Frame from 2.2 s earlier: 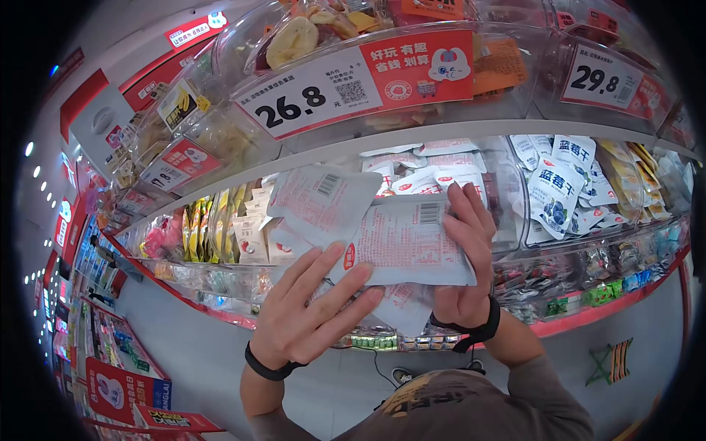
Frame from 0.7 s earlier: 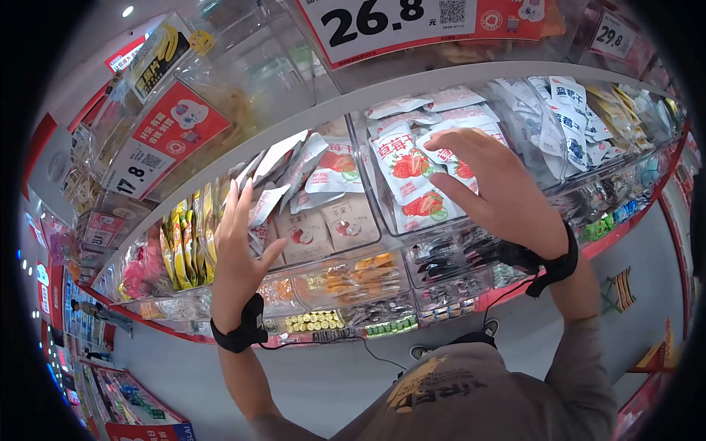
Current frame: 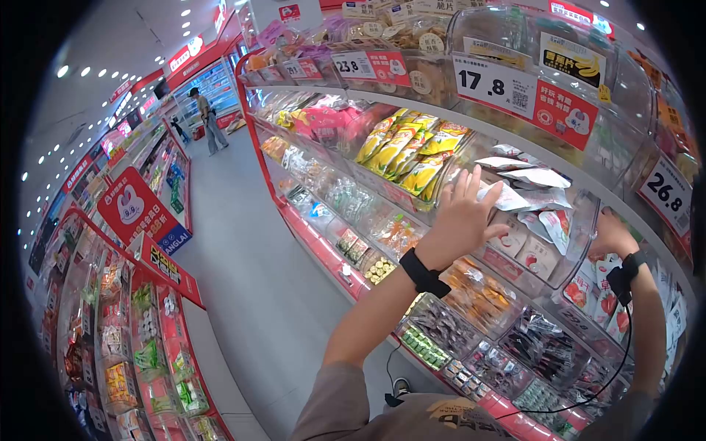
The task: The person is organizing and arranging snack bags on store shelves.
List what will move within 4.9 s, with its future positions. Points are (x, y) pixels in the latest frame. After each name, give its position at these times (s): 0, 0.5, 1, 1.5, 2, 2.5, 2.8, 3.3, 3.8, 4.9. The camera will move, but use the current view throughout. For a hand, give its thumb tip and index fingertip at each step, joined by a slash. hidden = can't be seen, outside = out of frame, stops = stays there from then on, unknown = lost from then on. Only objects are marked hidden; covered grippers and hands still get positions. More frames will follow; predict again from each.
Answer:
stack of white dried strawberry bags: hidden hidden hidden hidden hidden (607, 256) (609, 325) (574, 358) (567, 345) (569, 347)
left hand: (502, 229)/(496, 182) (523, 249)/(522, 194) (543, 261)/(546, 207) (555, 285)/(571, 239) (530, 303)/(546, 268) (559, 303)/(572, 293) (574, 350)/(598, 265) (551, 376)/(577, 307) (542, 360)/(552, 308) (559, 380)/(572, 319)
right hand: (587, 257)/(600, 207) (584, 273)/(594, 220) (590, 267)/(594, 214) (600, 242)/(599, 213) (597, 247)/(601, 217) (614, 283)/(618, 249) (606, 345)/(628, 302) (573, 368)/(598, 329) (618, 327)/(603, 324) (606, 335)/(603, 322)

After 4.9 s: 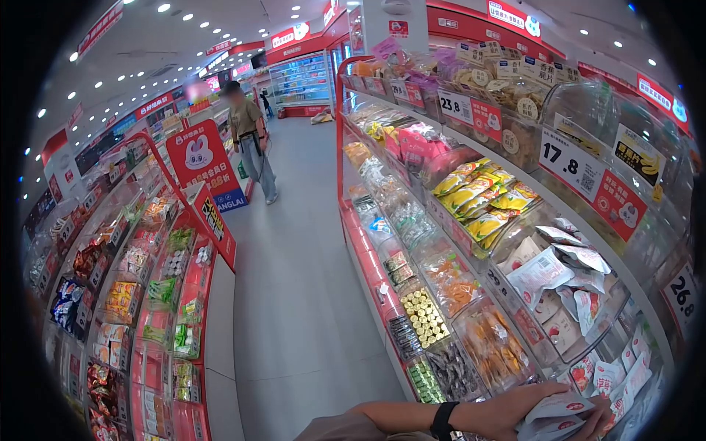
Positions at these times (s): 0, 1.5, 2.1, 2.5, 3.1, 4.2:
stack of white dried strawberry bags: (557, 417) (554, 406) (553, 404) (519, 405) (485, 358) (481, 349)
left hand: outside/(569, 392) outside/(567, 384) outside/(573, 384) (514, 433)/(538, 402) (483, 382)/(497, 362) (479, 375)/(486, 350)
right hand: (592, 417)/(594, 405) (566, 412)/(596, 376) (551, 414)/(588, 388) (539, 417)/(568, 380) (609, 396)/(614, 368) (605, 361)/(606, 333)

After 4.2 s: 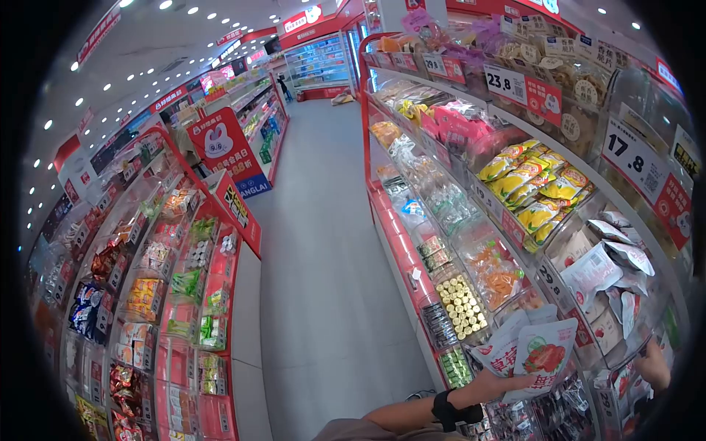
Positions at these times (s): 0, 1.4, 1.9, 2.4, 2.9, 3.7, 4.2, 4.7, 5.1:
stack of white dried strawberry bags: (532, 353) (532, 339) (526, 361) (551, 395) (536, 373) (526, 351) stops
handful of white dried strawberry bags: hidden (640, 382) (627, 374) stops
left hand: (529, 381)/(535, 353) (529, 367)/(536, 344) (522, 390)/(532, 360) (539, 418)/(557, 385) (512, 381)/(516, 358) (515, 372)/(515, 336) (492, 354)/(516, 331) (487, 346)/(510, 329) (508, 366)/(513, 344)
right hand: (636, 364)/(640, 334) (663, 358)/(665, 355) (634, 399)/(649, 372) (562, 421)/(569, 393) (543, 409)/(601, 374) (527, 385)/(569, 342) (527, 387)/(550, 359) (527, 384)/(555, 355) (529, 397)/(549, 363)

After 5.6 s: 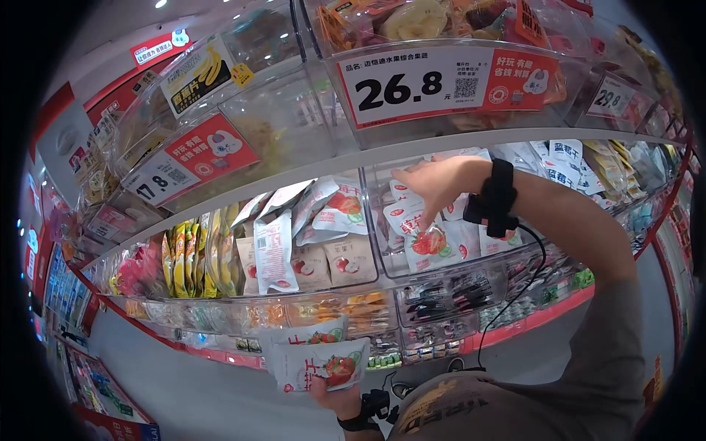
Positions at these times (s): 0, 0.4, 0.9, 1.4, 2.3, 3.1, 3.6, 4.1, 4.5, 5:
stack of white dried strawberry bags: (318, 357) (329, 357) (337, 344) (355, 342) (320, 372) (312, 387) (320, 389) (319, 381) (316, 382) (308, 367)
handful of white dried strawberry bags: (425, 235) (418, 232) (450, 244) (406, 343) (360, 388) (334, 394) (325, 386) (325, 379) (322, 382) (308, 371)
left hand: (310, 380)/(298, 348) (322, 380)/(314, 346) (343, 358)/(323, 335) (367, 367)/(358, 333) (333, 396)/(336, 370) (320, 400)/(330, 379) (308, 399)/(318, 376) (317, 387)/(320, 369) (319, 394)/(321, 375) (291, 387)/(298, 358)
right hand: (426, 224)/(403, 180) (424, 239)/(412, 204) (479, 271)/(445, 199) (416, 352)/(387, 305) (357, 396)/(325, 359) (326, 394)/(305, 362) (319, 377)/(308, 351) (323, 382)/(308, 344) (323, 391)/(293, 358) (427, 323)/(399, 294)

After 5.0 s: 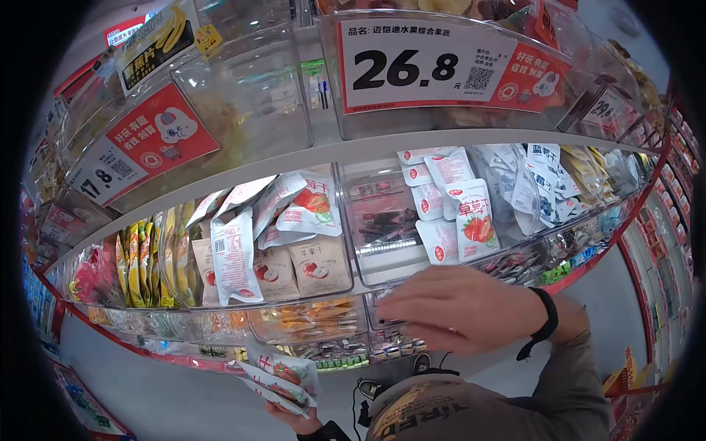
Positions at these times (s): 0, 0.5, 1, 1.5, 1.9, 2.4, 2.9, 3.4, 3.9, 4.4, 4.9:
stack of white dried strawberry bags: (278, 377) (271, 386) (268, 395) (273, 388) (274, 388) (274, 392) (276, 391) (277, 388) (281, 388) stops
handful of white dried strawberry bags: (278, 381) (271, 392) (267, 402) (272, 395) (273, 395) (274, 399) (276, 397) (277, 395) (281, 395) stops
white dried strawberry bag: (474, 219) (471, 225) (390, 244) (392, 245) (392, 245) (392, 245) (392, 245) hidden hidden hidden hidden
white dried strawberry bag: hidden hidden hidden (465, 218) (426, 205) (396, 245) (387, 190) (391, 242) stops
white dried strawberry bag: hidden hidden hidden hidden hidden hidden hidden (425, 172) (410, 152) (421, 189) (399, 227)
left hand: (263, 401)/(266, 368) (253, 403)/(254, 380) (255, 414)/(255, 391) (255, 413)/(253, 384) (255, 412)/(254, 385) (256, 416)/(255, 389) (258, 414)/(257, 386) (258, 410)/(258, 385) (261, 409)/(265, 384) (272, 415)/(266, 390) (262, 410)/(270, 381)
right hand: (415, 336)/(383, 308) (464, 203)/(450, 186) (383, 204)/(371, 193) (458, 222)/(447, 189) (411, 179)/(413, 169) (411, 223)/(398, 226) (391, 173)/(397, 173) (431, 178)/(431, 161) (420, 155)/(416, 141) (431, 203)/(424, 160) (401, 214)/(417, 205)

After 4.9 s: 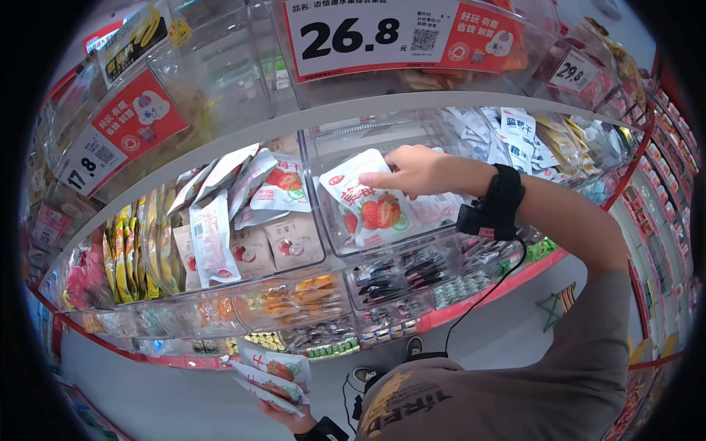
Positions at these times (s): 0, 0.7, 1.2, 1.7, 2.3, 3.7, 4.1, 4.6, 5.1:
white dried strawberry bag: hidden hidden (426, 158) (407, 134) stops
white dried strawberry bag: (438, 209) (438, 209) (438, 209) (438, 209) (454, 193) (431, 200) stops
white dried strawberry bag: hidden hidden hidden hidden hidden (410, 206) (409, 174) (422, 144) (431, 195)
left hand: (253, 399)/(259, 369) (260, 398)/(260, 366) (254, 393)/(255, 368) (261, 389)/(263, 363) (255, 387)/(257, 362) (250, 389)/(256, 365) (250, 390)/(255, 365) (254, 386)/(258, 363) (259, 381)/(263, 360)
right hand: (371, 186)/(388, 179) (410, 137)/(409, 123) (433, 162)/(425, 156) (445, 191)/(437, 177) (450, 198)/(448, 176) (418, 212)/(397, 175) (405, 156)/(412, 148) (428, 128)/(426, 122) (439, 195)/(429, 168)

